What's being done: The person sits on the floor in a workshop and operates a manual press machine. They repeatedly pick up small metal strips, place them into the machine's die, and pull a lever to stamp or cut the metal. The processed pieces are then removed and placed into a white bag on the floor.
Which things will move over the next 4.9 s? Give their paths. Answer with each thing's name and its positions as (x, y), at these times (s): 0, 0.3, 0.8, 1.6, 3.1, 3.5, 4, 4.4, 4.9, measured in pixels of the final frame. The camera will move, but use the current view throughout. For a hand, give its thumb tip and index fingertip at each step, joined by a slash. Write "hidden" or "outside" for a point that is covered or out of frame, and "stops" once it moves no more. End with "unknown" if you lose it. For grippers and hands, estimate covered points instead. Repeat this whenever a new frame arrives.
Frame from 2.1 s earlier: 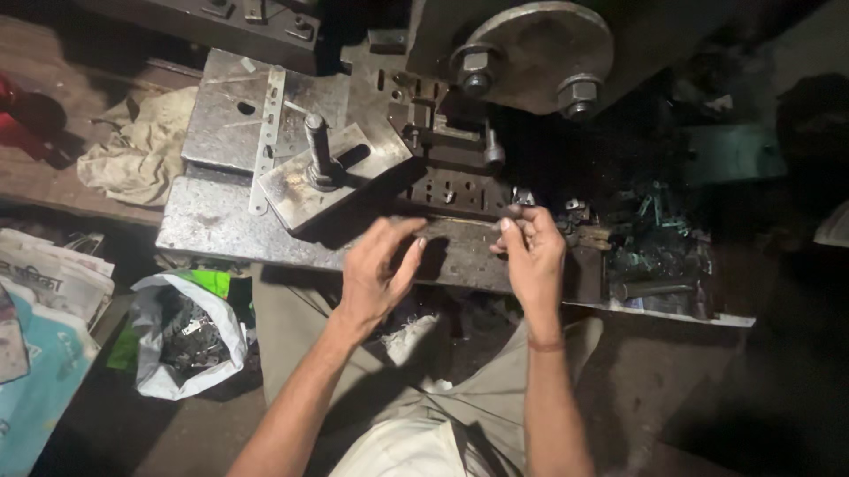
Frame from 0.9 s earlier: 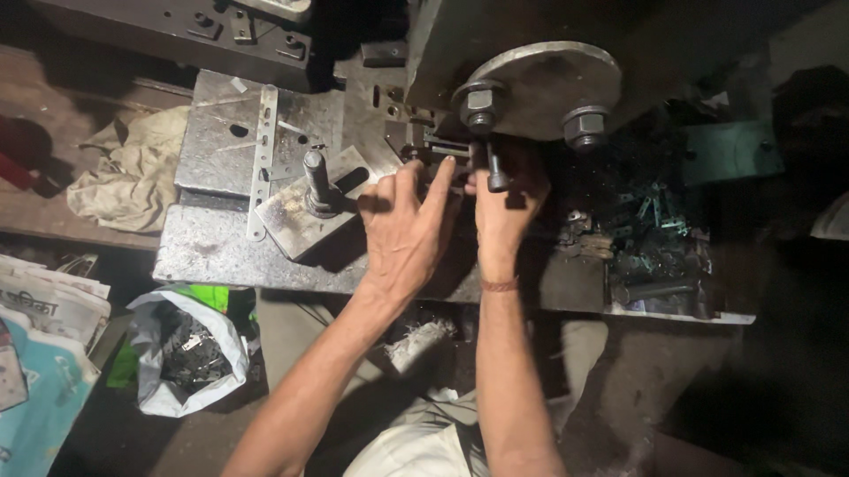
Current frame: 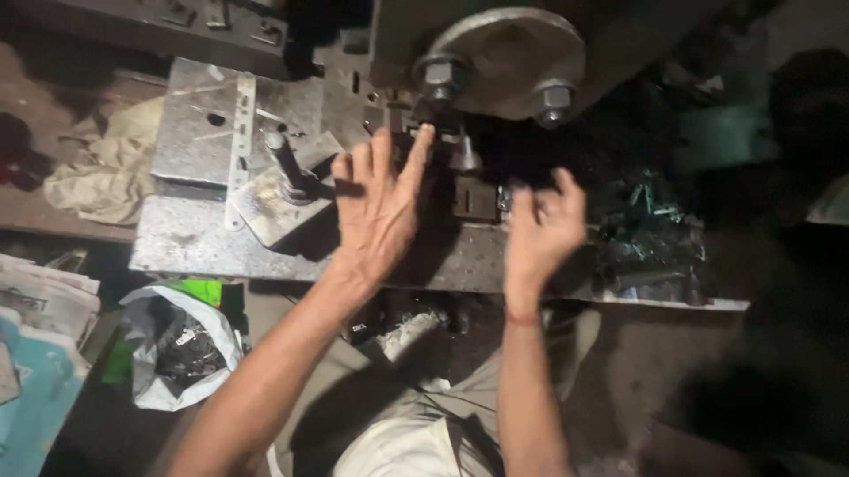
small metal strip with holes: hidden hidden (528, 202) (500, 171) (485, 172) (484, 171) (482, 165) (484, 168) (502, 214)
left hand: (400, 181)/(422, 123) (420, 231)/(427, 189) (428, 284)/(437, 253) (427, 260)/(422, 236) (422, 271)/(423, 250) (420, 271)/(422, 251) (420, 274)/(420, 257) stops
right hand: (518, 187)/(546, 174) (562, 243)/(574, 229) (533, 214)/(539, 214) (492, 200)/(505, 189) (477, 174)/(476, 178) (477, 175)/(476, 178) (470, 166)/(473, 185) (472, 166)/(474, 167) (498, 228)/(506, 206)

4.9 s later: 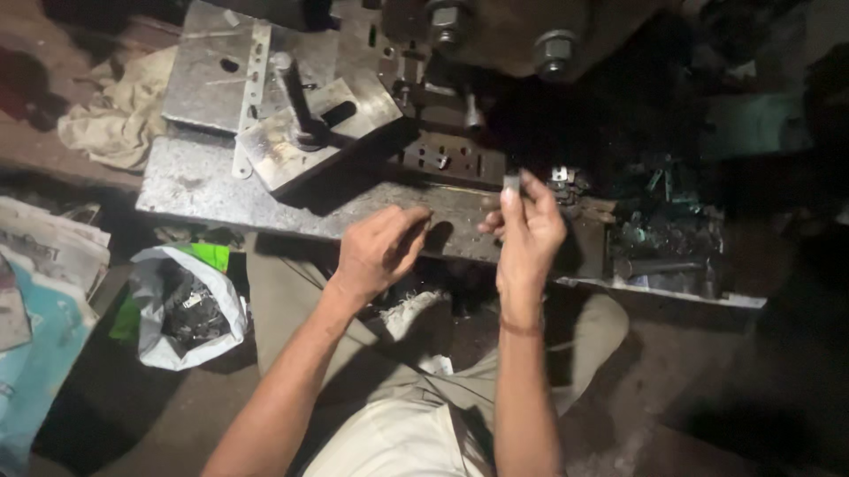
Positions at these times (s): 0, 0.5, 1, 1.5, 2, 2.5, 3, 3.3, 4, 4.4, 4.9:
small metal strip with holes: (442, 90) (442, 90) (442, 90) (442, 90) outside (351, 130) (337, 262) (369, 248) (330, 321) hidden hidden
small metal strip with bent end: (428, 158) (428, 158) (428, 158) (428, 158) (428, 158) (406, 167) (409, 160) (408, 210) (350, 314) hidden hidden
small metal strip with holes: (512, 178) (503, 119) (503, 136) (506, 198) (520, 208) (385, 167) (395, 169) (401, 211) (353, 324) (336, 340) (377, 314)
left hand: (422, 234)/(423, 212) (423, 234)/(426, 212) (420, 230)/(421, 214) (270, 158)/(263, 126) (342, 42)/(349, 37) (301, 22)/outside (338, 282)/(338, 272) (370, 270)/(372, 260) (325, 340)/(331, 334) (192, 350)/(181, 357) (353, 316)/(354, 300)
right hand: (507, 190)/(517, 170) (489, 141)/(494, 139) (502, 162)/(515, 137) (504, 225)/(517, 202) (513, 238)/(525, 212) (413, 176)/(414, 167) (422, 180)/(426, 174) (422, 231)/(433, 223) (376, 319)/(378, 310) (356, 332)/(358, 319) (392, 315)/(396, 294)

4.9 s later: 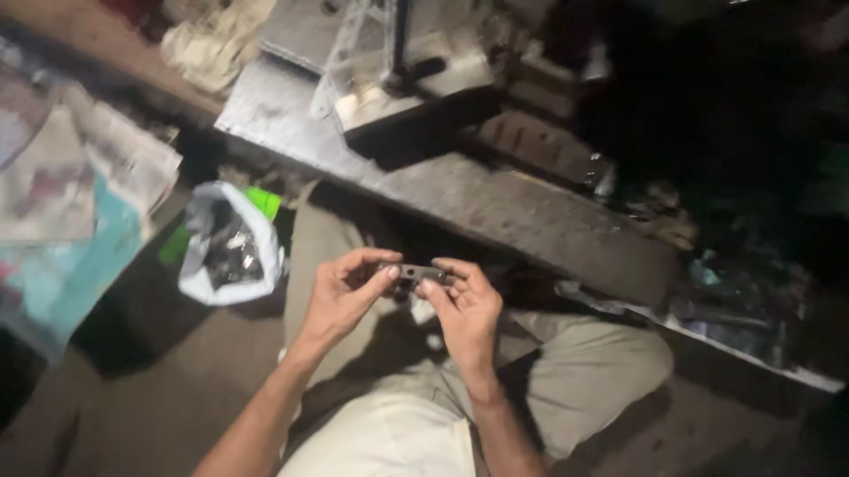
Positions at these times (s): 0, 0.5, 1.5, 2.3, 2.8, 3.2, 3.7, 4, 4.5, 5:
small metal strip with holes: (418, 274) (514, 208) (531, 77) (549, 69) stops
small metal strip with holes: hidden hidden hidden hidden hidden (596, 192) (553, 223) (542, 227) (534, 241) (613, 205)
left hand: (393, 273)/(397, 259) (488, 211)/(491, 184) (507, 165)/(518, 101) (489, 144)/(532, 74) (473, 212)/(489, 184) (470, 217)/(485, 193) (554, 235)/(548, 204) (551, 231)/(564, 218) (526, 243)/(534, 210) (472, 229)/(475, 216)
right hand: (430, 283)/(438, 263) (536, 236)/(547, 231) (562, 93)/(567, 110) (592, 214)/(636, 200) (637, 228)/(655, 215) (577, 184)/(592, 194) (553, 255)/(559, 249) (543, 258)/(559, 242) (526, 267)/(538, 256) (597, 233)/(618, 216)

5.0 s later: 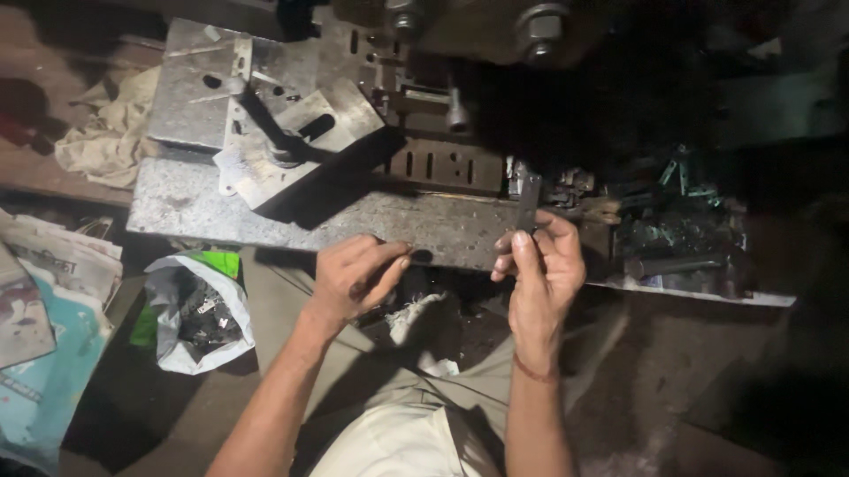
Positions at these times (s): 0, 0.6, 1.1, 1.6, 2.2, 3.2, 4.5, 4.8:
small metal strip with holes: (527, 205) (497, 223) (504, 222) (490, 117) (464, 155) (440, 107) (433, 107) (423, 100)
left hand: (404, 259)/(402, 248) (405, 264)/(397, 257) (410, 262)/(404, 255) (400, 266)/(392, 260) (393, 265)/(388, 256) (415, 176)/(396, 103) (400, 170)/(410, 94) (413, 203)/(418, 147)
right hand: (519, 235)/(534, 214) (494, 246)/(507, 232) (499, 245)/(508, 229) (486, 149)/(493, 131) (480, 167)/(478, 160) (484, 124)/(502, 93) (531, 176)/(551, 165) (569, 216)/(581, 207)

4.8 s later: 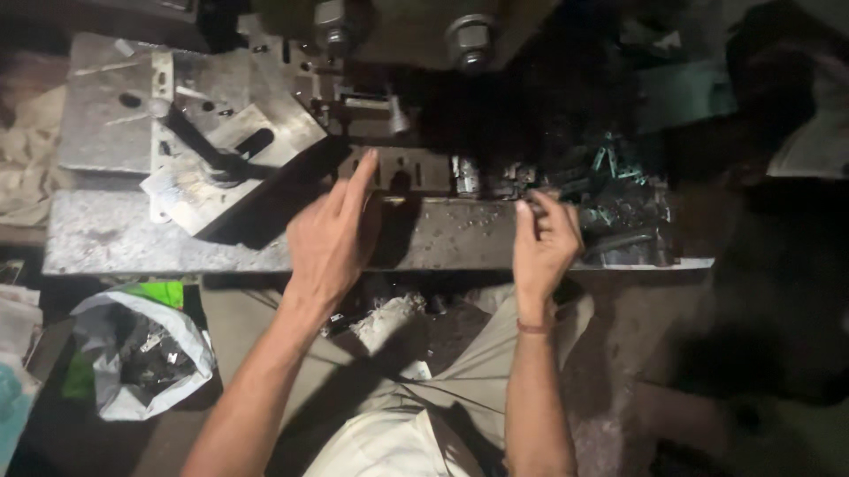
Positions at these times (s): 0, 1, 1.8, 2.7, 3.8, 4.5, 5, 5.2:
small metal strip with holes: hidden (515, 172) (407, 220) (415, 123) (378, 124) (365, 109) (366, 114) (356, 109)
left hand: (371, 208)/(369, 153) (373, 236)/(376, 200) (417, 224)/(424, 214) (357, 224)/(342, 186) (358, 217)/(346, 189) (361, 187)/(348, 106) (348, 179)/(346, 102) (347, 206)/(349, 144)
right hand: (522, 204)/(532, 194) (512, 173)/(522, 171) (425, 257)/(438, 226) (430, 152)/(436, 155) (420, 140)/(427, 138) (396, 107)/(412, 132) (433, 151)/(445, 133) (500, 213)/(523, 196)

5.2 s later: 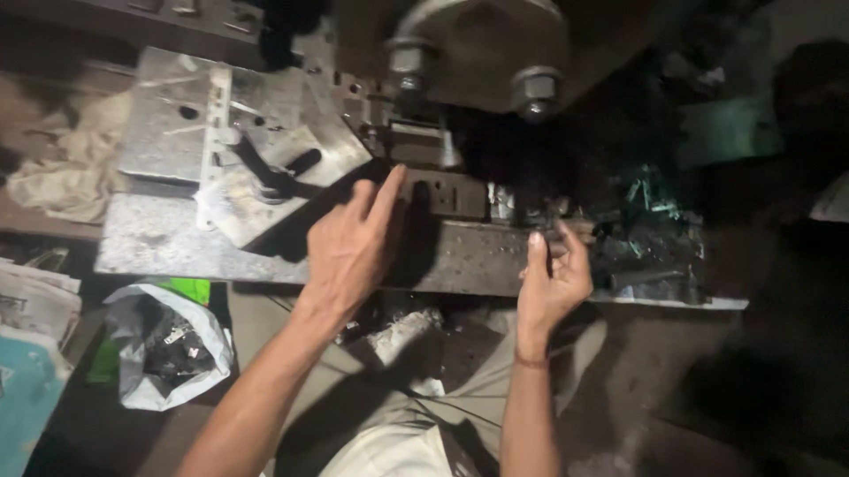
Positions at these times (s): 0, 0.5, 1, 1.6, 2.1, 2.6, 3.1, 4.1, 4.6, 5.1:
small metal strip with holes: hidden (400, 236) (369, 253) stops
small metal strip with holes: hidden hidden (554, 192) (486, 294) (464, 289) (471, 143) (462, 173) (401, 140) (408, 141) (401, 143)
left hand: (388, 222)/(397, 164) (364, 251)/(377, 225) (360, 272)/(363, 248) (473, 293)/(471, 271) (459, 297)/(453, 282) (336, 256)/(320, 236) (328, 249)/(317, 232) (391, 231)/(382, 182) (387, 209)/(397, 142) (348, 278)/(352, 255)
right hand: (534, 234)/(557, 219) (519, 214)/(537, 199) (547, 216)/(554, 217) (478, 322)/(498, 311) (465, 314)/(473, 289) (458, 166)/(465, 157) (473, 196)/(480, 183) (417, 131)/(433, 134) (447, 145)/(464, 136) (526, 259)/(543, 248)

